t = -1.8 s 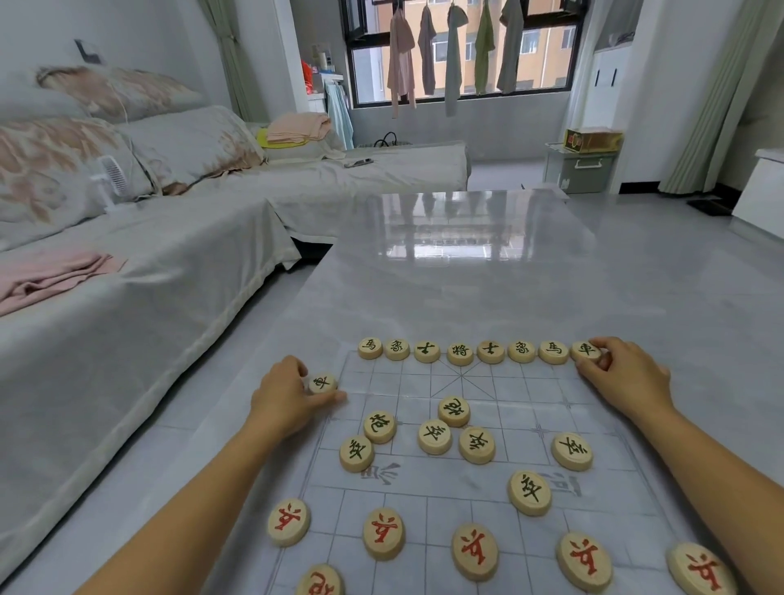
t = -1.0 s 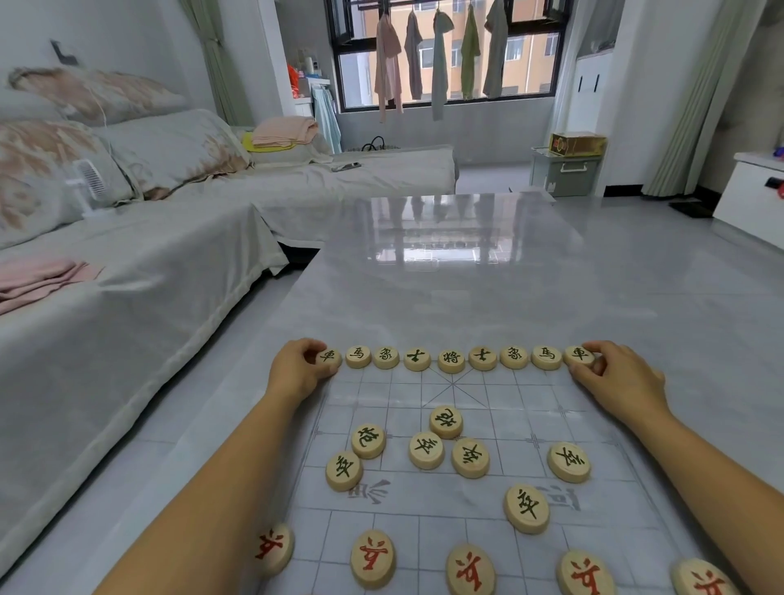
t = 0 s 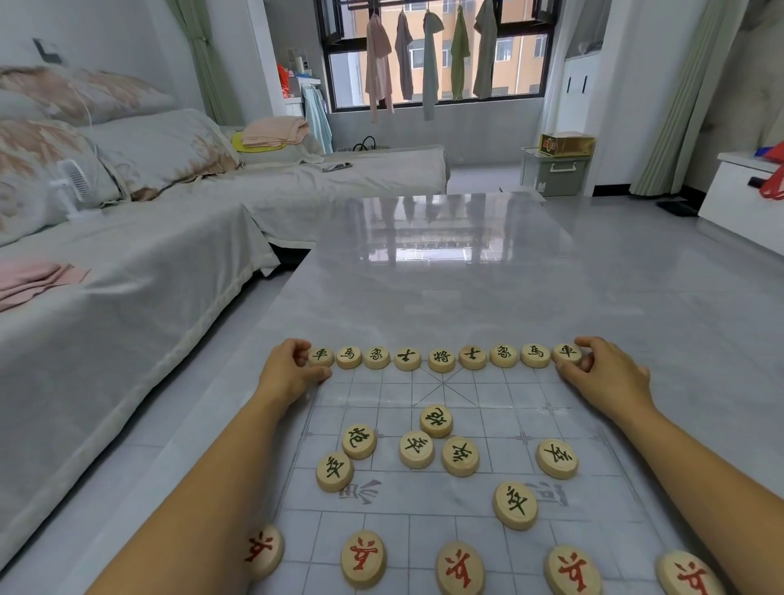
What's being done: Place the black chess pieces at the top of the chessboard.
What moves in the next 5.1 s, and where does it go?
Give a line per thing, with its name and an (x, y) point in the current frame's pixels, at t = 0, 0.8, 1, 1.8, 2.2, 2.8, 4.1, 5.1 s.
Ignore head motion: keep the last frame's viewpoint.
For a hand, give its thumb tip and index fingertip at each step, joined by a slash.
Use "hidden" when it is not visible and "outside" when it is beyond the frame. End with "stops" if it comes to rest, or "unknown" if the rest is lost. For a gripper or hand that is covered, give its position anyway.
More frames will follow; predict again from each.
black cannon chess piece: (436, 420) (436, 420) (429, 417) (577, 417) (554, 401) (553, 400) (552, 400) hidden
black cannon chess piece: (359, 440) (359, 440) (359, 440) (359, 440) (359, 440) (360, 438) (342, 400) (340, 401)
black soldier chess piece: (334, 470) (334, 470) (334, 470) (334, 470) (334, 470) (334, 470) (334, 470) (324, 455)
left hand: (331, 371)/(311, 344) (302, 422)/(311, 404) (304, 423)/(310, 407) (306, 428)/(313, 412) (307, 428)/(314, 414) (359, 447)/(351, 408) (353, 402)/(339, 386) (326, 470)/(326, 436)
right hand: (555, 355)/(573, 339) (450, 417)/(433, 395) (434, 425)/(418, 401) (566, 422)/(578, 400) (548, 409)/(556, 389) (549, 408)/(550, 382) (547, 408)/(550, 384) (529, 395)/(520, 389)

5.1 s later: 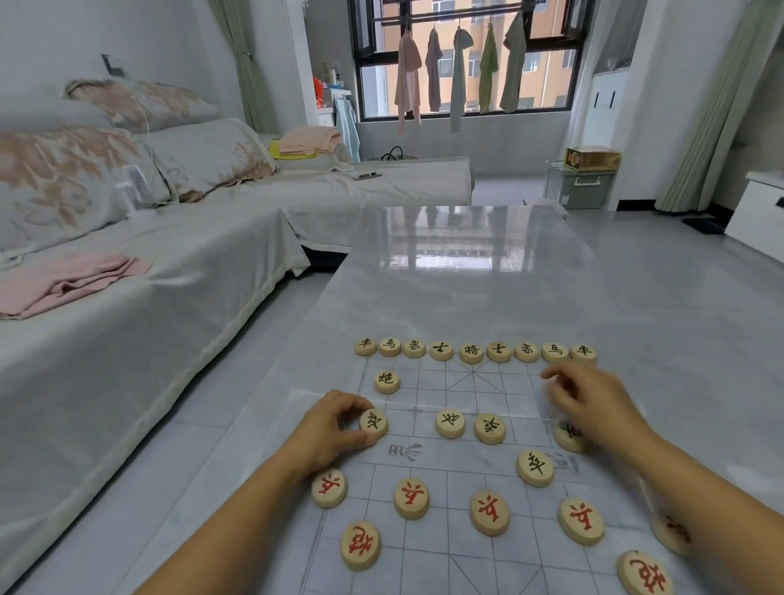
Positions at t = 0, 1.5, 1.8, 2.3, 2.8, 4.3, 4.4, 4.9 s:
black soldier chess piece: (374, 422) (355, 400) stops
black soldier chess piece: (450, 423) (415, 406) stops
black soldier chess piece: (489, 427) hidden hidden hidden hidden (480, 408) stops
left hand: (377, 433)/(376, 407) (359, 400)/(351, 385) (360, 400)/(353, 377) (359, 400)/(346, 380) (359, 402)/(347, 372) (359, 405)/(339, 379) stops
right hand: (549, 381)/(541, 377) (405, 410)/(419, 385) (405, 409)/(419, 386) (404, 410)/(418, 387) (413, 393)/(429, 360) (467, 411)/(474, 383) (466, 408)/(475, 386) (541, 385)/(539, 373)

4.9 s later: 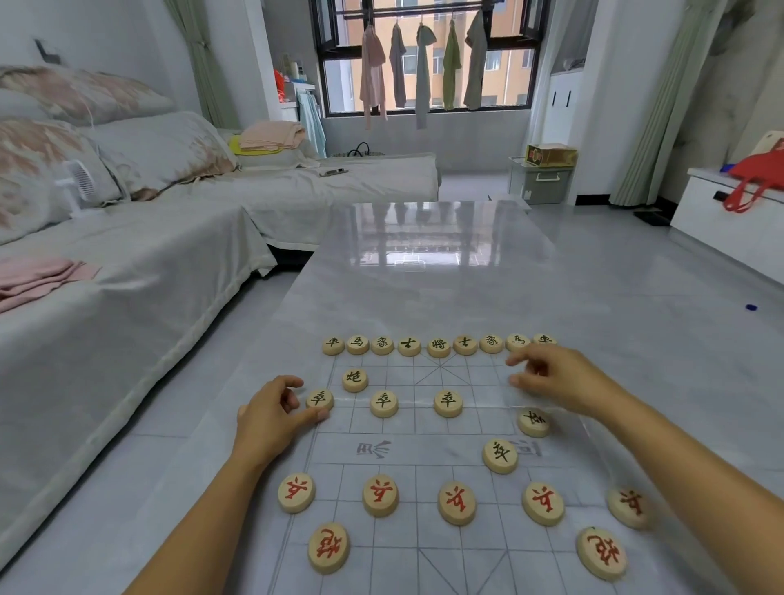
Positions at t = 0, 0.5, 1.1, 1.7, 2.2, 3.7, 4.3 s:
black soldier chess piece: (533, 422) (554, 414) (514, 405) (509, 403) stops
black soldier chess piece: (500, 455) (500, 455) (500, 455) (500, 455) (498, 452) (570, 403) (571, 403)
right hand: (505, 375)/(503, 363) (543, 428)/(532, 393) (505, 417)/(507, 383) (498, 408)/(510, 389) (479, 463)/(486, 425) (562, 410)/(569, 391) (560, 412)/(569, 390)

